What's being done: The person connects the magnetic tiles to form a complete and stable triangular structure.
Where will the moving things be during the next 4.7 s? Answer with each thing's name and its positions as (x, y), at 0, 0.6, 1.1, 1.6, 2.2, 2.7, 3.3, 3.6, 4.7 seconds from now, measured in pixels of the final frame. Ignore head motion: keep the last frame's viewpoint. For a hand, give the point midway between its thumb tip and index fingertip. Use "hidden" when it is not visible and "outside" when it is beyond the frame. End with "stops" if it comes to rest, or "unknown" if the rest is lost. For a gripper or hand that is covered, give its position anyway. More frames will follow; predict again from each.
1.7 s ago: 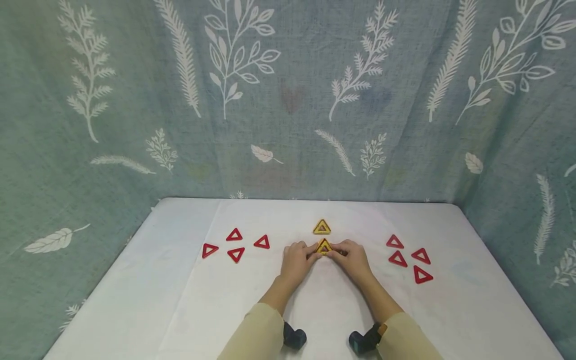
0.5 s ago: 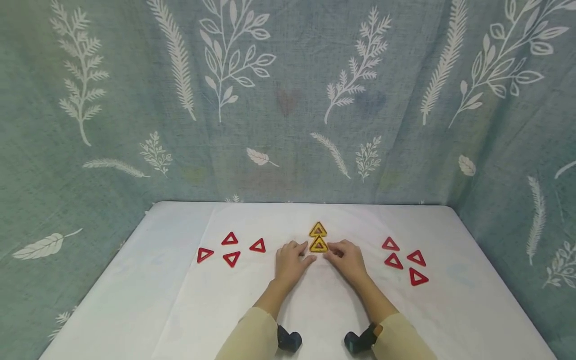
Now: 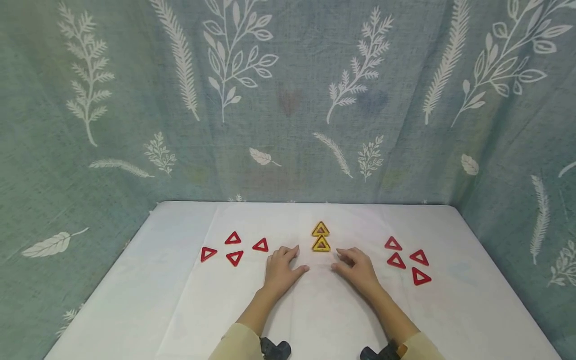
red and yellow triangular tile: (235, 258) (235, 258) (235, 258) (235, 258) (235, 258) (238, 263) (244, 271) (245, 274) (260, 282)
red and yellow triangular tile: (420, 277) (420, 277) (420, 277) (420, 277) (420, 277) (420, 278) (415, 283) (412, 285) (392, 290)
left hand: (293, 256) (275, 268) (250, 271) (225, 262) (226, 257) (228, 264) (234, 271) (237, 272) (249, 280)
right hand: (323, 257) (348, 268) (374, 269) (405, 272) (408, 275) (406, 277) (401, 281) (400, 283) (381, 287)

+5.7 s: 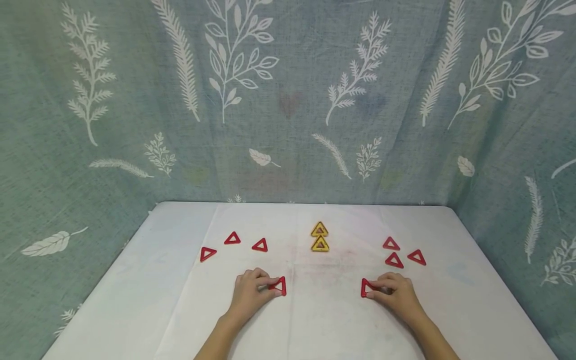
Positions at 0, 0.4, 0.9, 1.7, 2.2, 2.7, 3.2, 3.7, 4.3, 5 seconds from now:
red and yellow triangular tile: (280, 286) (286, 288) (296, 289) (312, 291) stops
red and yellow triangular tile: (368, 288) (360, 289) (349, 289) (334, 290) (330, 290) stops
left hand: (270, 285) (276, 286) (286, 287) (302, 289) stops
right hand: (357, 287) (348, 288) (338, 289) (324, 290) (319, 290) (318, 290) (330, 284) (361, 273) (384, 260) (376, 264)

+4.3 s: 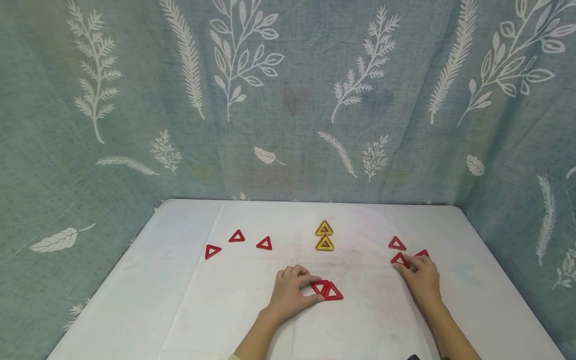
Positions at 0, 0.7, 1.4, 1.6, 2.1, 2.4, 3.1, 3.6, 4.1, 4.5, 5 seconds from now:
red and yellow triangular tile: (400, 260) (392, 265) (381, 273) (378, 274) (368, 279) (362, 280) (347, 288) (343, 288) (340, 284) (334, 277) (333, 276)
right hand: (389, 260) (381, 264) (368, 271) (365, 272) (355, 277) (350, 279) (335, 287) (331, 287) (343, 279) (364, 272) (400, 258)

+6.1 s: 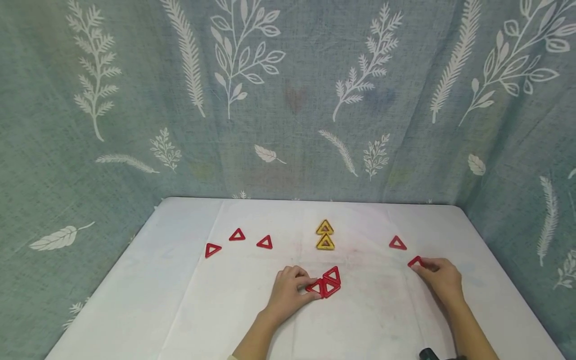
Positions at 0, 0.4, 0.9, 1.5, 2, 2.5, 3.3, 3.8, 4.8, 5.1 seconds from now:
red and yellow triangular tile: (317, 288) (317, 289) (318, 291) (319, 291) (321, 291) (322, 291) (326, 293) (326, 300) (328, 307) (328, 308)
red and yellow triangular tile: (417, 264) (410, 269) (399, 275) (378, 282) (364, 287) (353, 290) (349, 290) stops
right hand: (407, 263) (399, 269) (388, 274) (366, 281) (351, 286) (340, 290) (335, 290) stops

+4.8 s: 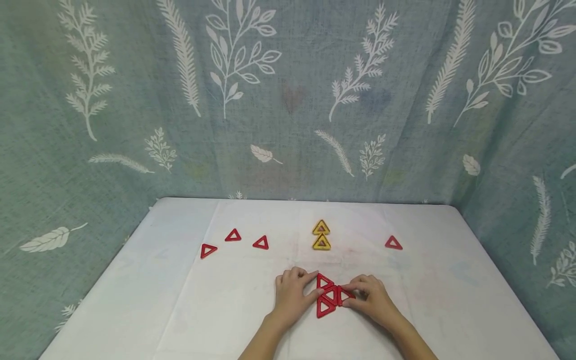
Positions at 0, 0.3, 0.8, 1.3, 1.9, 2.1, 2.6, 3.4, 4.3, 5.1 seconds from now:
red and yellow triangular tile: (345, 296) (344, 295) (345, 294) (343, 288) (341, 288) (338, 287) (336, 287) (332, 296) (333, 297) hidden
left hand: (310, 279) (309, 280) (309, 280) (308, 281) (309, 282) (309, 284) (313, 287) (312, 285) (300, 301) (310, 289)

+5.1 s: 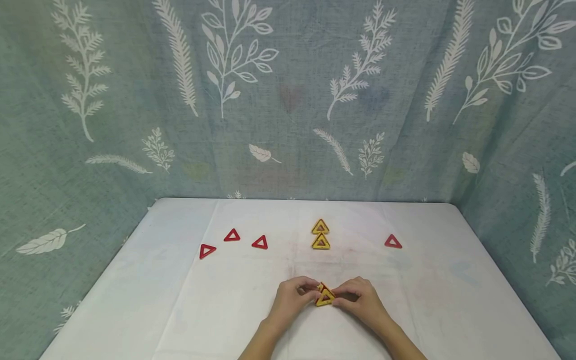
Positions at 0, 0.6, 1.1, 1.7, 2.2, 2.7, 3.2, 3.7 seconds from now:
red and yellow triangular tile: (325, 297) (323, 293) (322, 281) (321, 265) (321, 258) stops
left hand: (309, 289) (309, 293) (307, 282) (307, 266) (305, 259) (303, 259) (277, 257) (254, 242)
right hand: (321, 296) (320, 294) (317, 285) (317, 269) (315, 261) (322, 261) (353, 255) (378, 245)

